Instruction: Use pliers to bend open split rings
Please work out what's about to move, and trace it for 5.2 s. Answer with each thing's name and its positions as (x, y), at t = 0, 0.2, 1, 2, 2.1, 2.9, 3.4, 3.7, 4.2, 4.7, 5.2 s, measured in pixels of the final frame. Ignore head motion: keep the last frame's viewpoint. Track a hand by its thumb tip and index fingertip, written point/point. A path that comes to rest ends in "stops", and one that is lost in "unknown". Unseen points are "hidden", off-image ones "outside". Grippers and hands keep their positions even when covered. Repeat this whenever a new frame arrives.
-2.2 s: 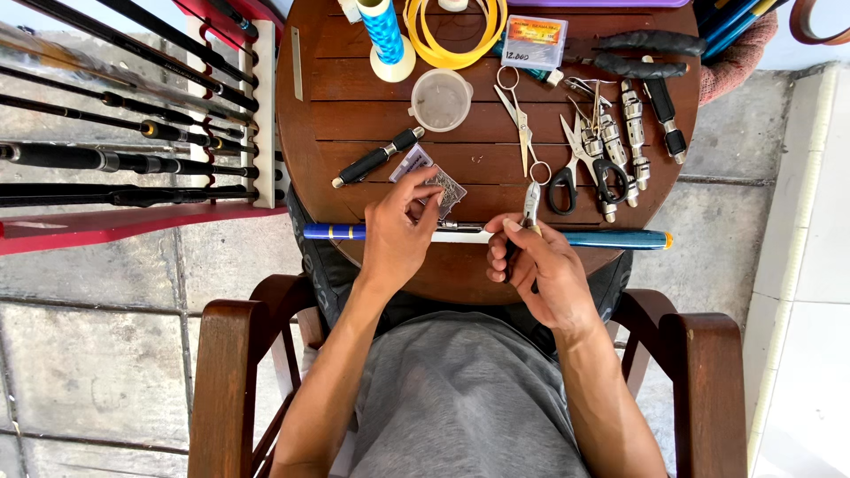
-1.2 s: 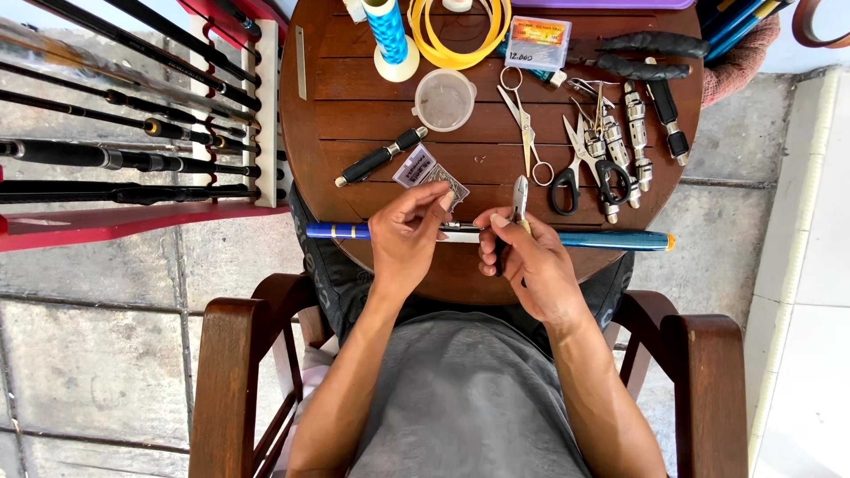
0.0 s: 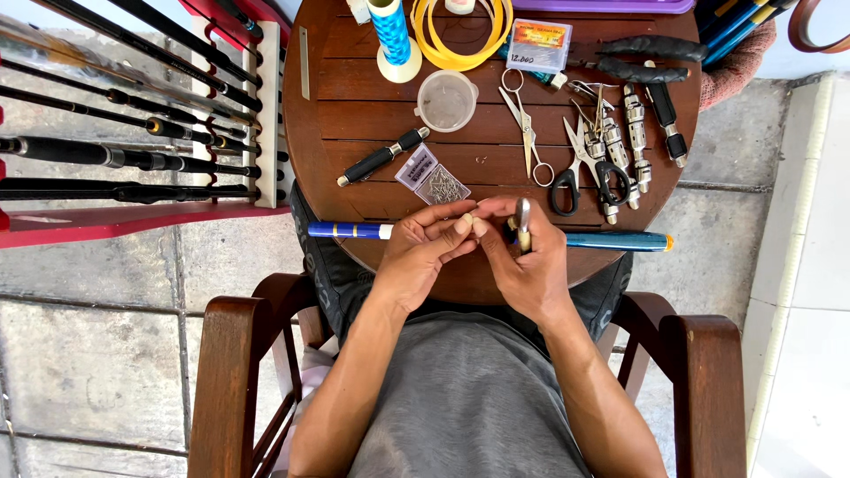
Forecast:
small pliers with black and yellow handles: (523, 228) (533, 221) (525, 261) (494, 270) (492, 272) (527, 227) (540, 219) (541, 220) (489, 240) stops
left hand: (470, 223)/(471, 203) (467, 217)/(467, 199) (476, 230)/(455, 197) (462, 218)/(443, 192) (459, 216)/(441, 192) (468, 224)/(454, 203) (473, 228)/(454, 202) (474, 229)/(457, 204) (470, 225)/(448, 201) (464, 224)/(441, 204) (465, 228)/(441, 204)
right hand: (478, 220)/(483, 204) (486, 212)/(499, 194) (495, 226)/(509, 209) (477, 254)/(498, 202) (476, 257)/(498, 203) (484, 220)/(504, 181) (490, 217)/(513, 178) (490, 218)/(510, 183) (472, 244)/(458, 244) (470, 246)/(458, 241) (469, 246)/(455, 231)

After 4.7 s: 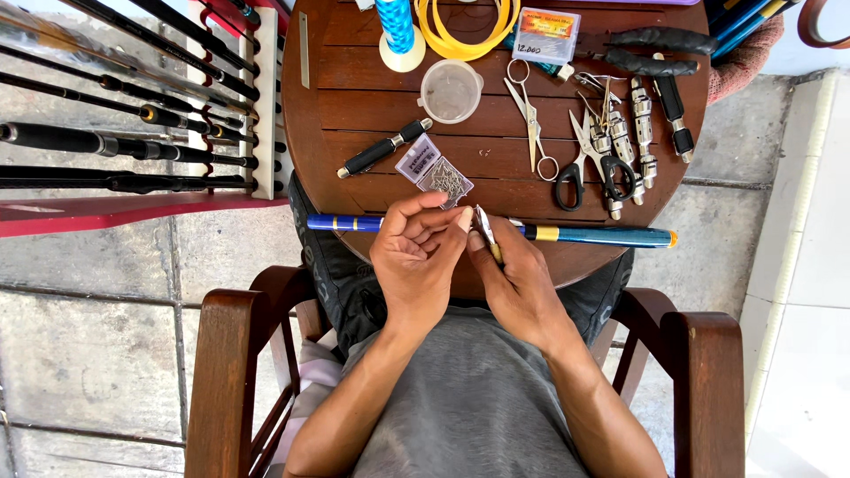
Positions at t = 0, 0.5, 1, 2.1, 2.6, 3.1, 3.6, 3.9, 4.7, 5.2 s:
small pliers with black and yellow handles: (487, 235) (488, 236) (486, 236) (488, 239) (488, 239) (488, 240) (487, 240) (488, 240) (464, 234) (453, 231)
left hand: (468, 217)/(445, 197) (469, 221)/(445, 197) (466, 221)/(445, 193) (465, 224)/(445, 198) (464, 226)/(444, 198) (465, 226)/(443, 198) (462, 225)/(441, 200) (463, 223)/(443, 197) (458, 207)/(449, 195) (447, 203)/(438, 190)
right hand: (474, 240)/(462, 234) (473, 239)/(459, 224) (474, 237)/(457, 227) (477, 234)/(473, 253) (472, 239)/(474, 259) (475, 238)/(469, 254) (476, 239)/(477, 258) (472, 236)/(481, 263) (432, 252)/(457, 265) (420, 251)/(441, 257)

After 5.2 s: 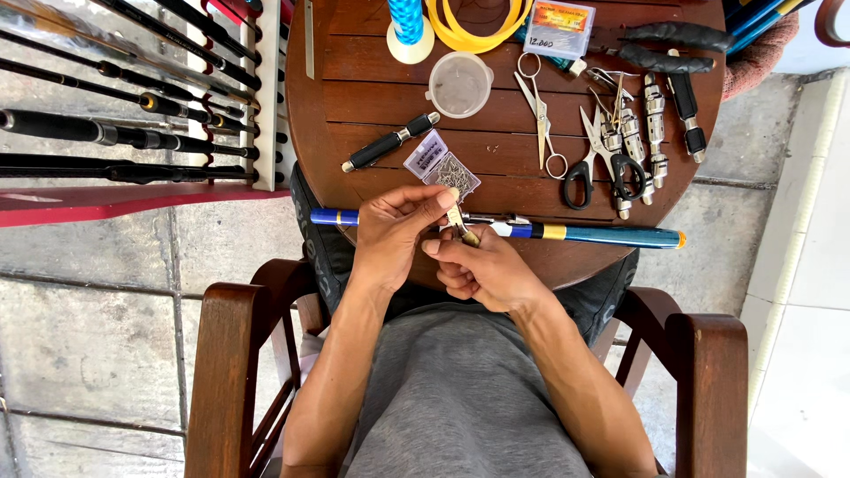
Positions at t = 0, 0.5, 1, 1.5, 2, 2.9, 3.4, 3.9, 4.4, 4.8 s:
small pliers with black and yellow handles: (461, 227) (462, 214) (466, 216) (469, 215) (471, 215) (465, 210) (469, 209) (470, 211) (466, 210) (467, 217)
left hand: (455, 198)/(446, 185) (457, 184)/(451, 174) (454, 187)/(449, 175) (450, 194)/(444, 171) (453, 195)/(442, 172) (446, 193)/(434, 172) (453, 190)/(439, 171) (454, 192)/(438, 175) (450, 191)/(436, 174) (445, 190)/(428, 174)
right hand: (426, 246)/(449, 254) (444, 220)/(449, 241) (444, 222)/(449, 242) (455, 222)/(458, 249) (455, 228)/(448, 249) (463, 227)/(467, 241) (464, 227)/(472, 240) (451, 224)/(452, 252) (451, 210)/(457, 240) (448, 222)/(435, 238)

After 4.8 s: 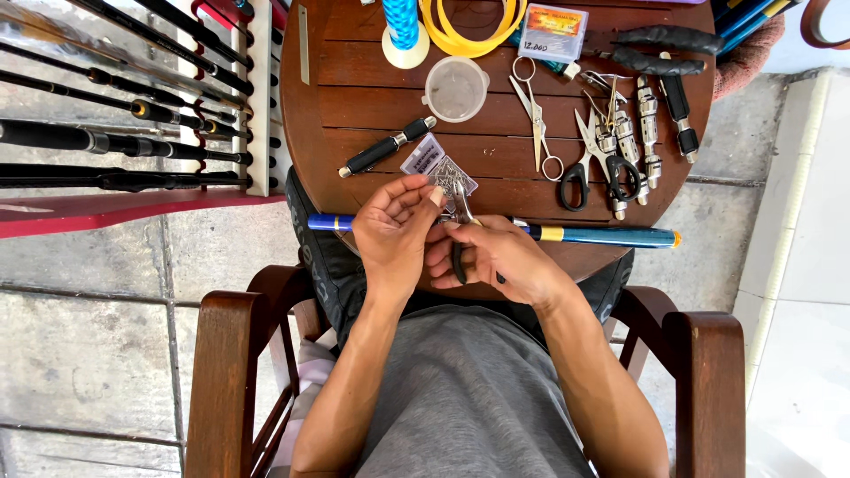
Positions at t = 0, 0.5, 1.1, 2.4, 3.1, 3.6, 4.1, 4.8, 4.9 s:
small pliers with black and yellow handles: (464, 220) (498, 230) (557, 227) (529, 232) (528, 233) (524, 229) (527, 219) (497, 230) (519, 217)
left hand: (440, 194)/(424, 178) (457, 190)/(453, 162) (488, 166)/(507, 141) (426, 197)/(442, 162) (441, 201)/(457, 160) (446, 192)/(448, 165) (463, 202)/(455, 181) (462, 209)/(447, 191) (465, 210)/(451, 190)
right hand: (444, 225)/(432, 242) (481, 237)/(465, 253) (541, 235)/(512, 239) (512, 252)/(493, 235) (511, 252)/(492, 235) (508, 250)/(487, 233) (487, 206)/(491, 188) (483, 209)/(479, 201) (481, 211)/(488, 187)

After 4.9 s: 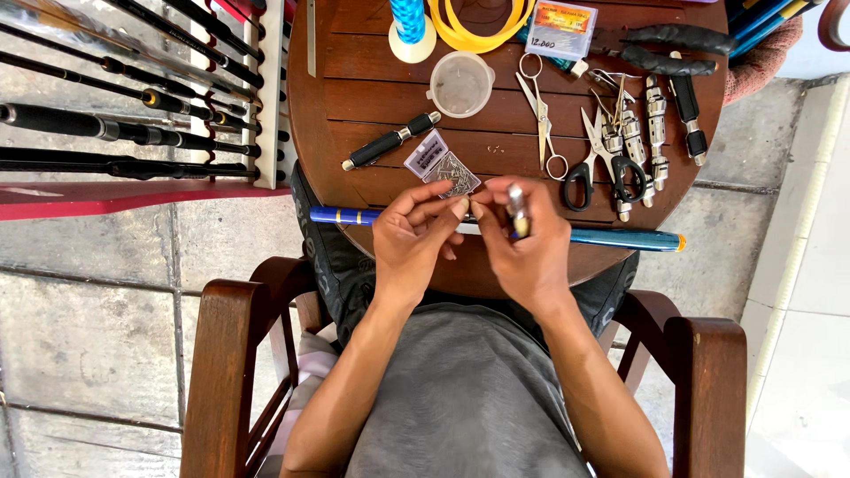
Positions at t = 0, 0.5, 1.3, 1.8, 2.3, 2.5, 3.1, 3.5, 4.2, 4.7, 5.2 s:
small pliers with black and yellow handles: (518, 215) (534, 194) (519, 226) (478, 247) (478, 244) (479, 244) (480, 246) (485, 247) (474, 236) (472, 229) (466, 228)
tiny metal split ring: (469, 199) (477, 218) (464, 223) (465, 216) (465, 216) (466, 217) (467, 219) (469, 222) (471, 203) (469, 193) (463, 190)
left hand: (465, 206)/(452, 186) (471, 224)/(463, 193) (458, 231)/(444, 197) (457, 227)/(440, 197) (458, 227)/(440, 196) (458, 229)/(440, 196) (458, 231)/(440, 200) (461, 232)/(444, 201) (468, 205)/(464, 190) (466, 197)/(466, 193) (466, 194)/(466, 196)
right hand: (480, 208)/(488, 184) (487, 221)/(496, 188) (491, 232)/(474, 227) (466, 253)/(453, 249) (471, 255)/(459, 255) (472, 256)/(459, 259) (474, 252)/(466, 264) (477, 246)/(475, 265) (441, 237)/(459, 267) (439, 234)/(454, 253) (429, 241)/(456, 254)

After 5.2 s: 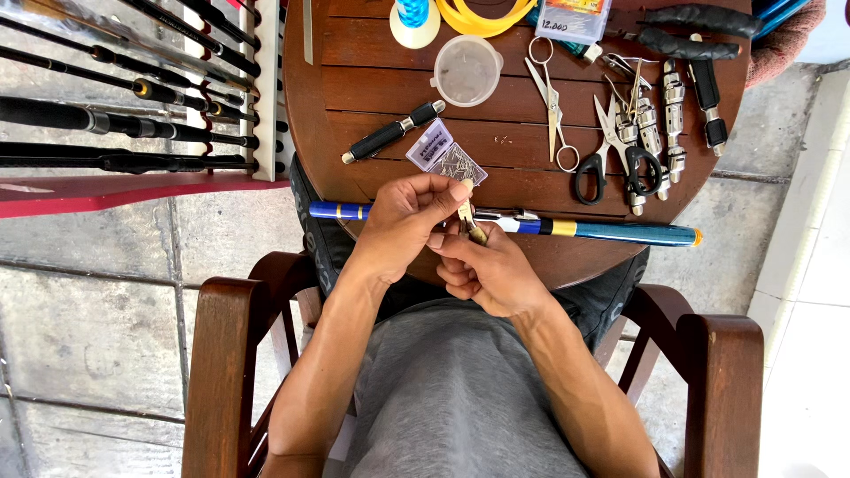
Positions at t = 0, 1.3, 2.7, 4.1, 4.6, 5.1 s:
small pliers with black and yellow handles: (471, 226) (493, 223) (570, 224) (561, 224) (554, 223) (535, 219)
left hand: (472, 189)/(472, 191) (454, 169)/(463, 167) (504, 149)/(515, 143) (460, 174)/(471, 145) (458, 174)/(470, 145) (456, 178)/(450, 155)
right hand: (432, 239)/(461, 253) (478, 226)/(446, 230) (556, 221)/(522, 217) (545, 223)/(515, 221) (537, 223)/(509, 224) (515, 221)/(490, 222)

